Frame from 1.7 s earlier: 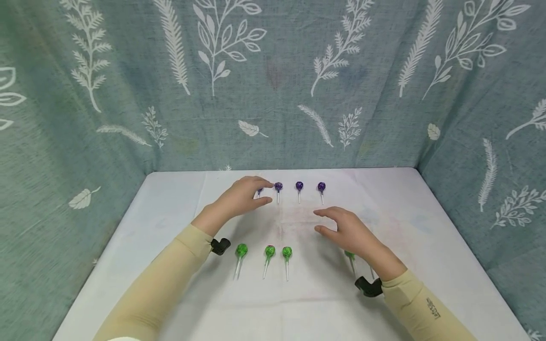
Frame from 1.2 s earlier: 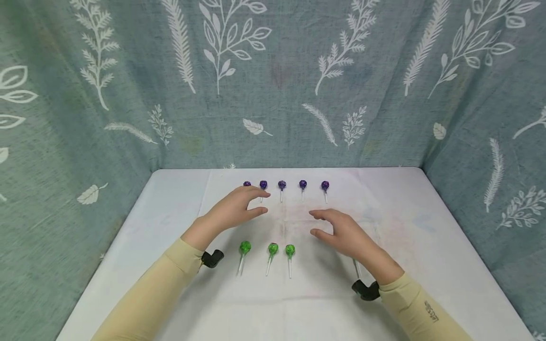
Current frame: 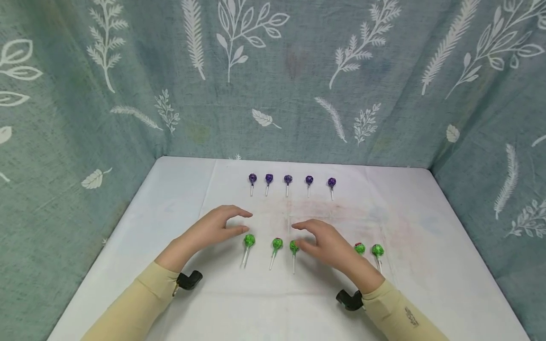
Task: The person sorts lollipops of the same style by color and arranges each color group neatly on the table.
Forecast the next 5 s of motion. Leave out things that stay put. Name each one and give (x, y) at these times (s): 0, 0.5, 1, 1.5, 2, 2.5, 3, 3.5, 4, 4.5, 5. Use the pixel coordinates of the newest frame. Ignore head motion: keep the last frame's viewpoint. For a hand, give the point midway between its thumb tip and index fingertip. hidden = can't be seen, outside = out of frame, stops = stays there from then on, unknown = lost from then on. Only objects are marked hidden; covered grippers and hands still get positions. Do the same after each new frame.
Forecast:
green lollipop: (249, 241) (249, 241) (249, 241) (251, 240) (250, 241) (251, 240) (251, 232) (249, 218) (248, 207) stops
left hand: (240, 222) (240, 226) (243, 233) (242, 238) (242, 240) (243, 239) (244, 231) (243, 217) (242, 204) stops
right hand: (283, 234) (276, 236) (267, 240) stops

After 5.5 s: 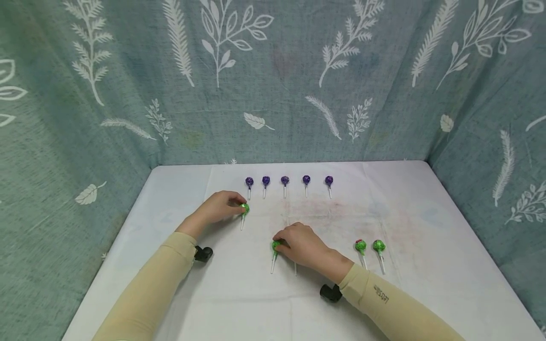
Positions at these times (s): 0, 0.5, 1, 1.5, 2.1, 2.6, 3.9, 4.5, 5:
green lollipop: (276, 245) (273, 238) (271, 225) (269, 216) (263, 207) stops
left hand: (237, 206) (236, 206) (236, 207) (236, 207) (236, 207) (235, 207) (236, 206) (243, 204) (266, 214)
right hand: (264, 244) (261, 237) (258, 226) (257, 215) (251, 207) (250, 204) (251, 201) (266, 203) (292, 213)

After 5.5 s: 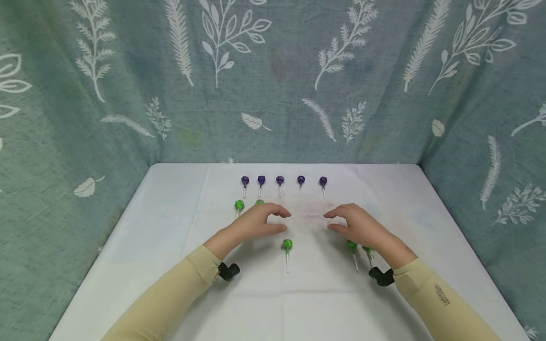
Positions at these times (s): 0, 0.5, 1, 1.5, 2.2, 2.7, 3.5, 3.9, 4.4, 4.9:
green lollipop: (288, 244) (288, 244) (288, 243) (289, 238) (287, 215) (283, 203) stops
green lollipop: (352, 245) (352, 245) (353, 243) (353, 243) (353, 243) (353, 243) (353, 243) (351, 241) (337, 227) (325, 214)
left hand: (278, 221) (285, 234) (282, 243) (282, 239) (280, 214) (277, 203) stops
right hand: (316, 223) (333, 237) (338, 242) (338, 242) (339, 242) (338, 242) (338, 242) (337, 241) (323, 226) (311, 213)

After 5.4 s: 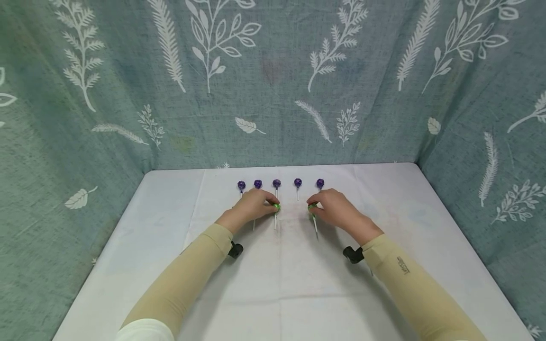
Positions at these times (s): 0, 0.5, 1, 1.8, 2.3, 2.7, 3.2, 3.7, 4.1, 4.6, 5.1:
green lollipop: (312, 208) (302, 206) stops
green lollipop: (368, 249) (368, 249) (368, 249) (368, 249) (368, 249) (368, 249) (368, 249) (369, 248) (368, 249) (358, 230) (343, 215)
right hand: (298, 208) (288, 204) (285, 205) (293, 206) (320, 214) (341, 225) (351, 240) (354, 246) (354, 245) (345, 228) (330, 215)

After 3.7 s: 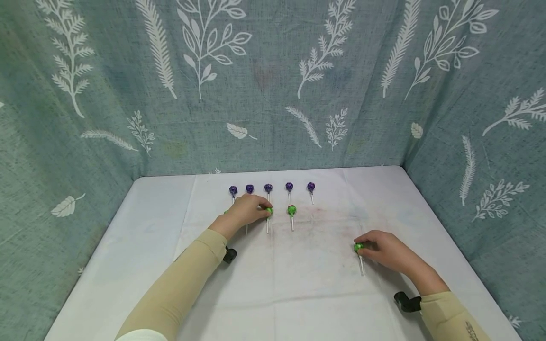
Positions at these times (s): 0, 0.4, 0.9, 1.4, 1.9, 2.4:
green lollipop: (359, 248) (358, 248) (348, 230) (334, 217) (323, 211) (313, 210)
right hand: (345, 247) (345, 246) (336, 230) (321, 217) (310, 210) (300, 207)

